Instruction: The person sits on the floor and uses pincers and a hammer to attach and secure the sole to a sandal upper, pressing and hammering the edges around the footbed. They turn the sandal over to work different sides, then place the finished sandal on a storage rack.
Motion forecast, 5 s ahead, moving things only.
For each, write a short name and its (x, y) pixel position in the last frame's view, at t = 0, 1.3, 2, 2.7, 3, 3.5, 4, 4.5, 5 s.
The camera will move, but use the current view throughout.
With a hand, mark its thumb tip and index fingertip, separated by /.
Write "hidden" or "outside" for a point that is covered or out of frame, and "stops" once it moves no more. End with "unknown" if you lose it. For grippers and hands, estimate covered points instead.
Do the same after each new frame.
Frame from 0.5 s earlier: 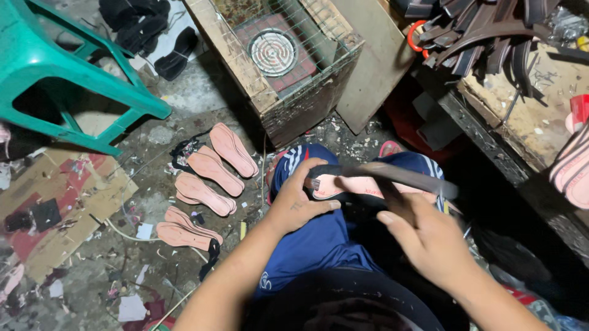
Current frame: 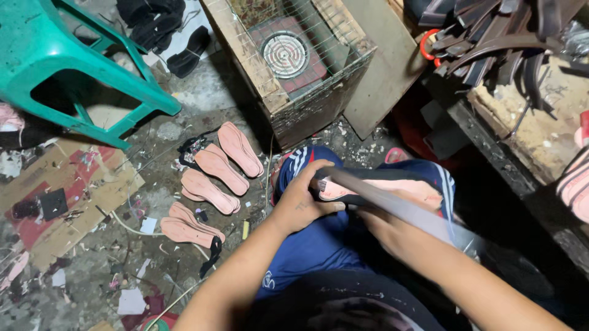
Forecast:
black sandal with pink footbed on a shoe last: (379, 187) (325, 165) (458, 191) (451, 189) (443, 192) (451, 185) (454, 176) stops
wooden-handled hammer with long curved metal head: (398, 213) (577, 150) stops
metal pincers with gray handles: hidden (410, 265) (481, 206) (445, 225) (442, 225) (445, 216) (443, 210) (445, 209) (448, 213)
left hand: (341, 212)/(332, 168) (322, 172)/(316, 117) (462, 208)/(474, 168) (440, 214)/(474, 172) (436, 220)/(469, 180) (457, 204)/(465, 169) (462, 200)/(473, 164) (469, 198)/(478, 166) (468, 200)/(478, 172)
right hand: (365, 213)/(379, 195) (409, 280)/(423, 257) (466, 209)/(493, 193) (462, 234)/(470, 217) (453, 238)/(463, 229) (460, 228)/(470, 221) (469, 219)/(475, 214) (465, 220)/(470, 215) (463, 221)/(472, 220)

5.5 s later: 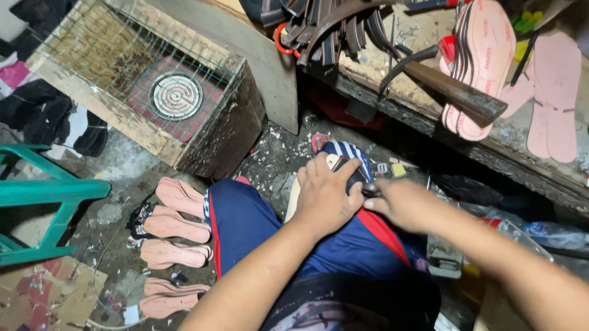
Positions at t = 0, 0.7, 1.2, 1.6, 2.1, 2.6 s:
black sandal with pink footbed on a shoe last: (335, 166) (339, 160) (352, 178) (344, 179) (286, 189) (282, 188)
wooden-handled hammer with long curved metal head: (445, 85) (445, 85) (445, 85) (439, 81) (419, 174) (388, 199)
metal pincers with gray handles: (372, 191) (373, 192) (376, 255) (380, 252) stops
left hand: (360, 189)/(357, 160) (365, 184)/(362, 156) (362, 195)/(359, 158) (351, 204)/(339, 149) (328, 189)/(325, 161) (331, 179)/(324, 159)
right hand: (366, 202)/(376, 192) (364, 200)/(377, 196) (373, 262)/(376, 236) (448, 101)/(465, 80) (413, 187)/(411, 180) (372, 200)/(383, 183)

